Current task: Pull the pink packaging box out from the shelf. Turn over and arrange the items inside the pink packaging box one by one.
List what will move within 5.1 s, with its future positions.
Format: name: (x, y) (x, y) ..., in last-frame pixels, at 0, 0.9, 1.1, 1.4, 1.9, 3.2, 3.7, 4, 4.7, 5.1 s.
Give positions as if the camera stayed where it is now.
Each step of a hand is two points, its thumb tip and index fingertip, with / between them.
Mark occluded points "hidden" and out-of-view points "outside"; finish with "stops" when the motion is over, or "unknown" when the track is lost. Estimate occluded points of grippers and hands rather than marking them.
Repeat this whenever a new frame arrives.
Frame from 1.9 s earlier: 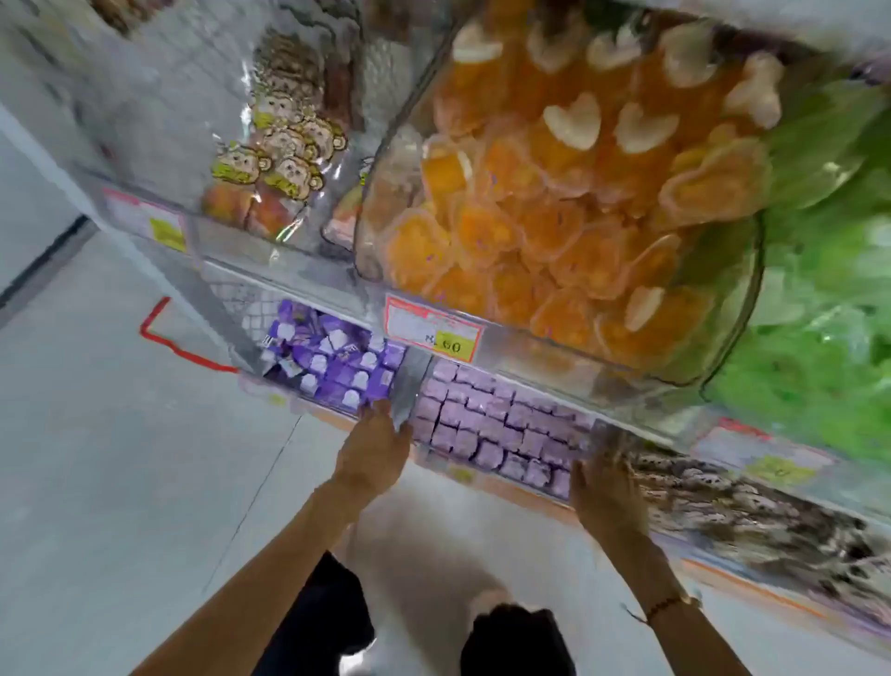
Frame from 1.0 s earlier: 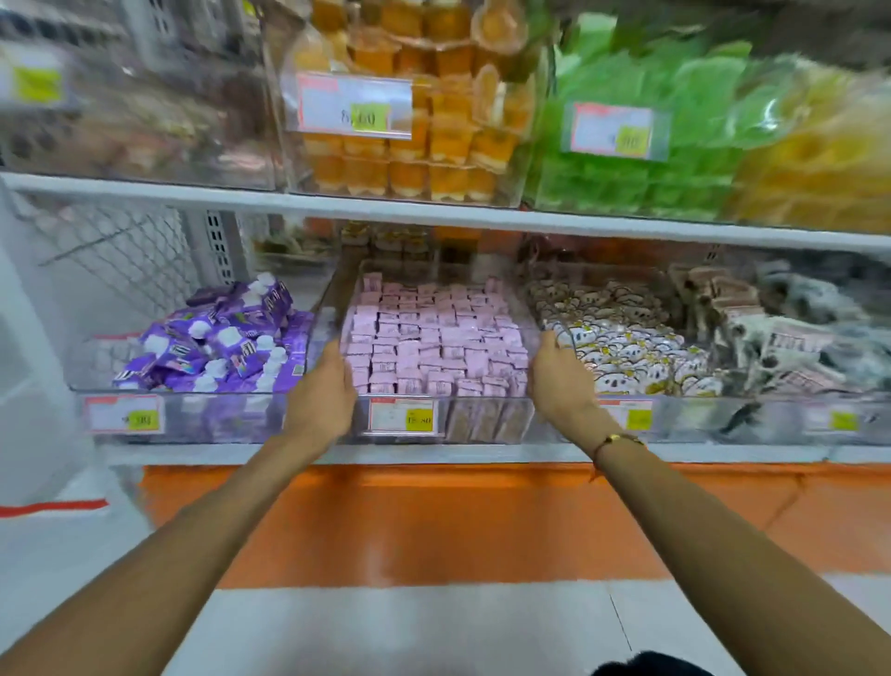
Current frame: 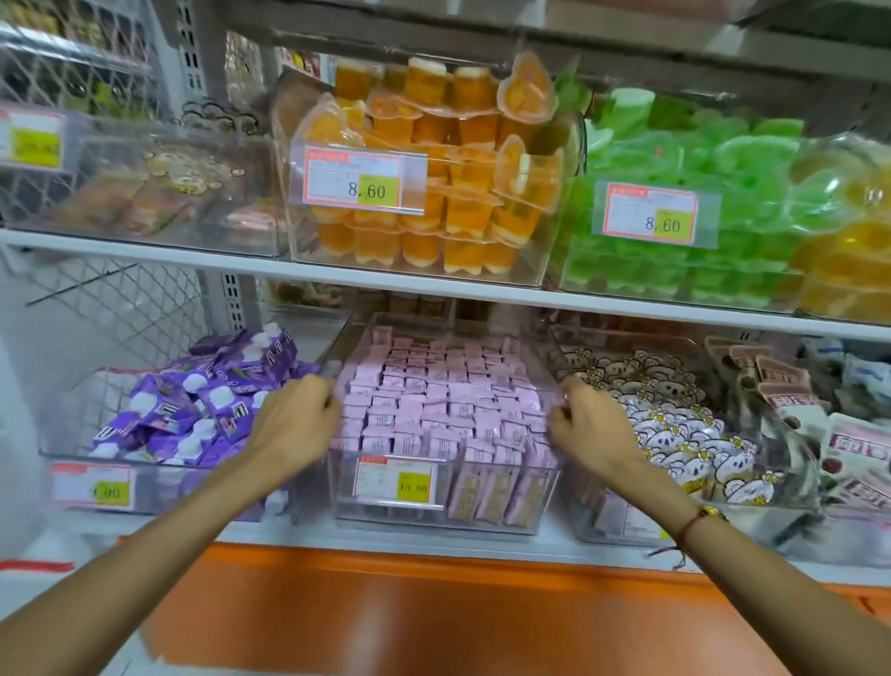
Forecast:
clear bin of pink snack bars: (445, 425) (459, 464) (463, 462) stops
pink wrapped snack bar: hidden hidden hidden (358, 507) (348, 501) (380, 429) (332, 462) (348, 505) (334, 505) (334, 505)
left hand: (334, 387)/(324, 410) (335, 452)/(333, 443) (351, 452)/(356, 433) (349, 469)/(352, 427) (338, 469)/(340, 433) (357, 441)/(359, 403) (331, 458)/(335, 418) (357, 499)/(362, 477) (352, 479)/(343, 434) (340, 474)/(336, 438)
right hand: (559, 407)/(561, 402) (574, 449)/(570, 410) (581, 455)/(576, 415) (480, 453)/(480, 419) (331, 498)/(340, 482) (432, 400)/(406, 415) (378, 500)/(387, 487) (379, 498)/(385, 491) (343, 470)/(349, 448) (339, 441)/(342, 448)

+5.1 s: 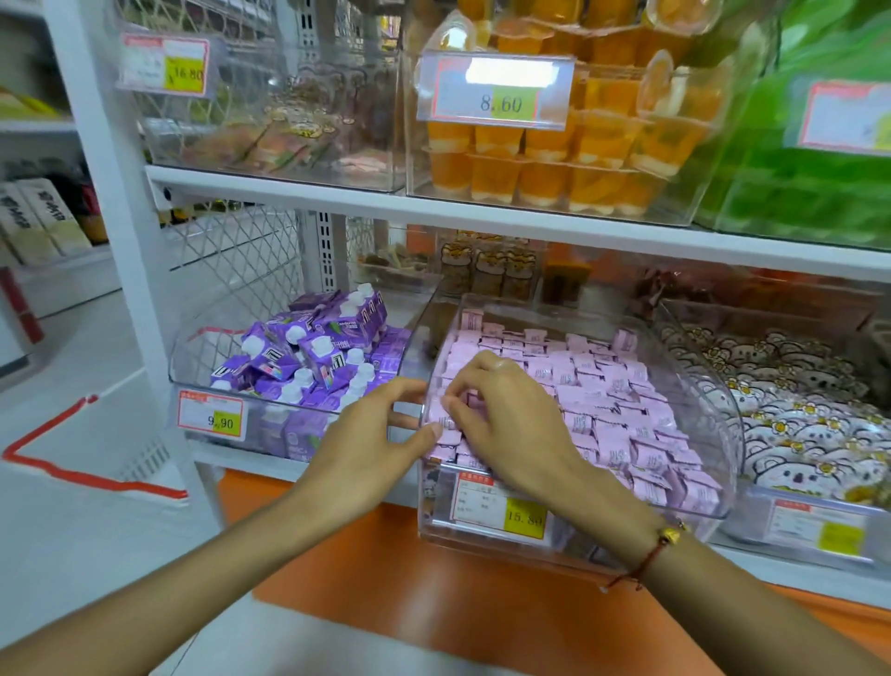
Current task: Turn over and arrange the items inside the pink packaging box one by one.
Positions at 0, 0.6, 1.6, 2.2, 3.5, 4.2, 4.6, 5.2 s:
pink wrapped snack bar: (448, 433) (456, 357) (456, 374) (444, 435) stops
pink wrapped snack bar: hidden hidden hidden hidden (487, 326) (442, 383) (509, 330) (463, 360)
left hand: (445, 425)/(441, 387) (446, 388)/(445, 330) (434, 418)/(444, 372) (433, 426)/(437, 371) (438, 384)/(424, 340) (427, 339)/(444, 362) (434, 401)/(427, 362) (435, 406)/(442, 377)
right hand: (443, 391)/(445, 400) (528, 325)/(506, 335) (448, 382)/(467, 334) (451, 412)/(443, 412) (545, 275)/(531, 285) (442, 397)/(431, 338) (508, 323)/(520, 316) (450, 368)/(475, 336)

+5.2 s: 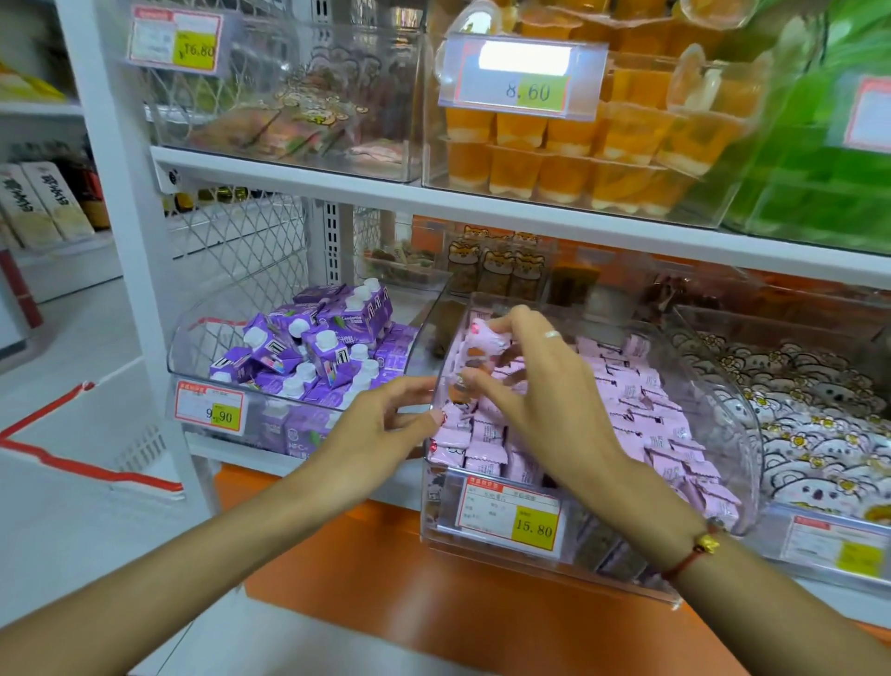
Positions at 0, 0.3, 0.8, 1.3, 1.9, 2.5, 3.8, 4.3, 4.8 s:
pink wrapped snack bar: (477, 360) (485, 365) (495, 364) (455, 417) stops
pink wrapped snack bar: hidden hidden hidden hidden (460, 400) (501, 308) (496, 291) (457, 393) (456, 397)
left hand: (444, 407)/(452, 377) (442, 409)/(441, 365) (480, 448)/(460, 431) (432, 400)/(432, 366) (445, 395)/(455, 355) (457, 382)/(457, 293) (438, 352)/(429, 308) (446, 376)/(449, 349) (444, 377)/(450, 352)
right hand: (461, 368)/(488, 336) (479, 354)/(510, 331) (488, 354)/(520, 329) (466, 396)/(454, 392) (447, 385)/(458, 373) (561, 272)/(541, 281) (501, 305)/(497, 283) (461, 370)/(458, 353) (465, 367)/(467, 353)

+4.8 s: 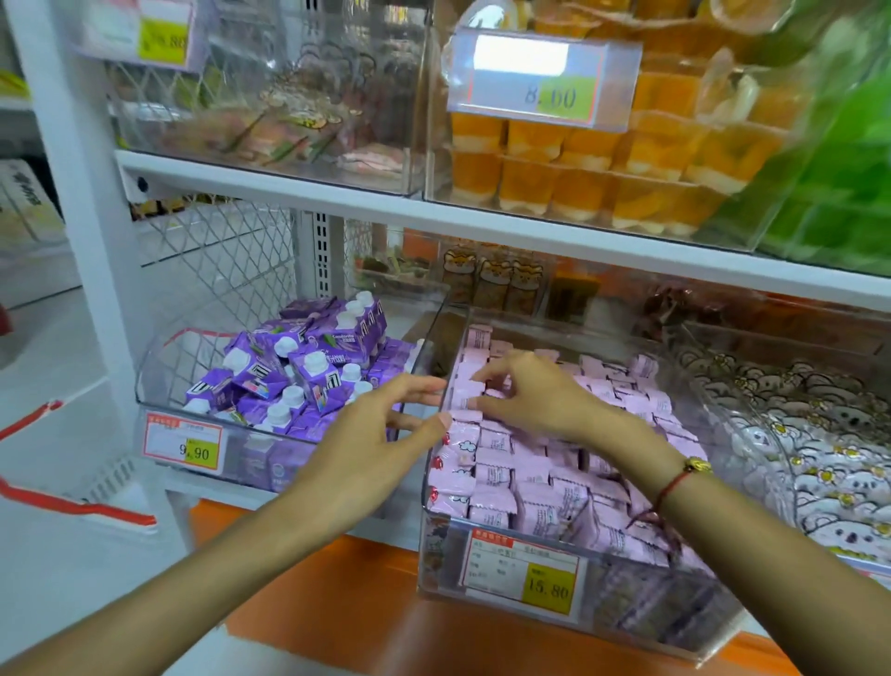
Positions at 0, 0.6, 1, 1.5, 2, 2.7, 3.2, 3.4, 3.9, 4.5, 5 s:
pink wrapped snack bar: (468, 411) (494, 346) (519, 368) (499, 406) (541, 359) (462, 410) stops
pink wrapped snack bar: hidden hidden hidden hidden hidden hidden (468, 390) (468, 390) (520, 337) (527, 397) (517, 370)
left hand: (449, 412)/(454, 383) (452, 403)/(444, 357) (484, 405)/(490, 353) (455, 353)/(475, 388) (428, 338)/(455, 343) (448, 417)/(452, 377) (457, 416)/(456, 378) (453, 418)/(455, 380) (462, 411)/(445, 354) (527, 430)/(522, 359) (456, 343)/(478, 372)
right hand: (468, 394)/(469, 377) (514, 314)/(514, 302) (567, 329)/(545, 322) (499, 413)/(488, 331) (527, 368)/(544, 330) (467, 390)/(458, 385) (473, 366)/(469, 350) (466, 376)/(472, 375) (564, 302)/(562, 299) (567, 339)/(555, 341) (530, 344)/(515, 339)

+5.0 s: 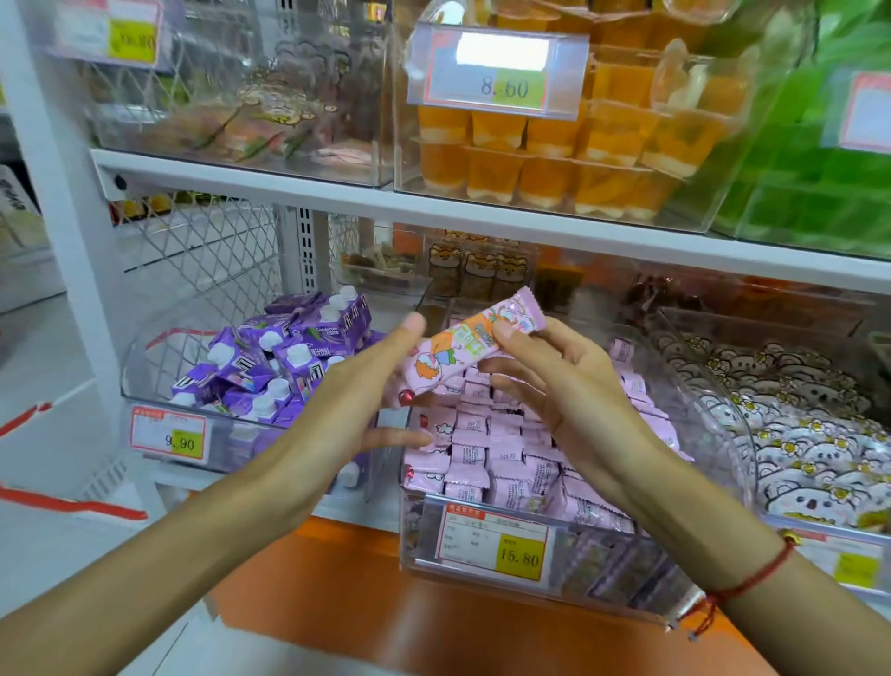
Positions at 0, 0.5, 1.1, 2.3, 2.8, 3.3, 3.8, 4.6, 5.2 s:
pink wrapped snack bar: (471, 343) (434, 349) (445, 334) (443, 380) stops
pink wrapped snack bar: hidden hidden hidden (450, 360) (490, 311) (455, 354) (500, 306) (462, 313) (446, 364)
left hand: (423, 325)/(449, 355) (449, 383)/(434, 321) (421, 395)/(430, 370) (422, 399)/(427, 370) (427, 390)/(415, 346) (446, 375)/(448, 340) (409, 333)/(421, 328) (425, 395)/(436, 357) (425, 399)/(434, 361)
right hand: (496, 325)/(484, 323) (451, 380)/(449, 338) (446, 346)/(462, 294) (466, 343)/(468, 358) (547, 283)/(533, 283) (528, 323)/(507, 336) (496, 336)/(506, 310) (463, 318)/(484, 289) (464, 317)/(458, 331)

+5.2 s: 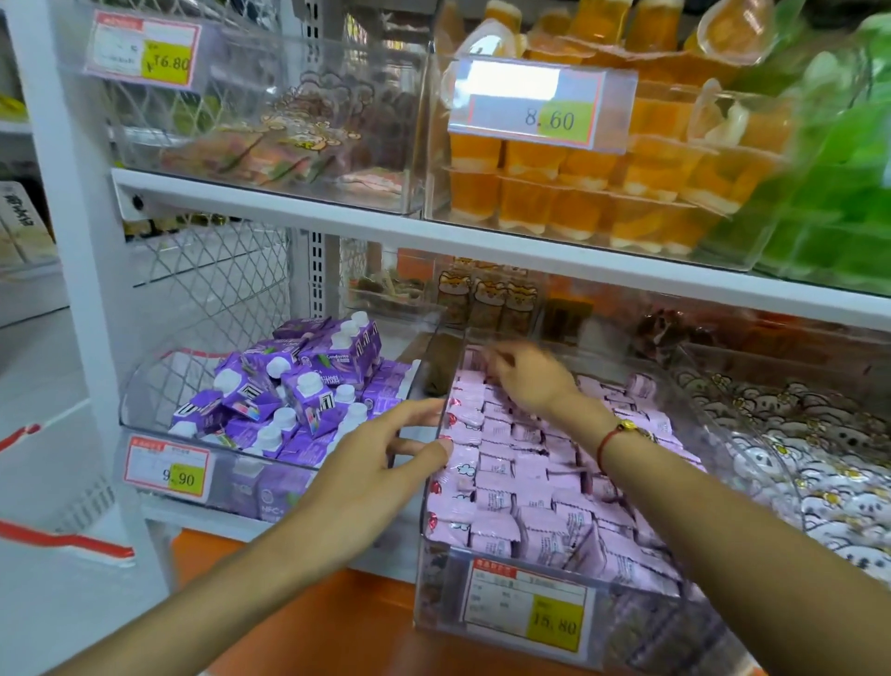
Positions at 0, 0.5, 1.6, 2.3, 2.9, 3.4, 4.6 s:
pink wrapped snack bar: (471, 381) (470, 376) (540, 445) (601, 388) (512, 333) (467, 382) (470, 379)
pink wrapped snack bar: hidden hidden hidden hidden hidden (475, 355) (488, 334)
left hand: (448, 438)/(458, 397) (451, 434)/(457, 397) (457, 400)/(469, 420) (459, 406)/(448, 359) (449, 435)/(461, 401) stops
right hand: (482, 348)/(475, 363) (476, 366)/(475, 374) (485, 455)/(493, 367) (537, 388)/(547, 356) (513, 332)/(553, 293) (473, 372)/(462, 362) (508, 311)/(507, 310)

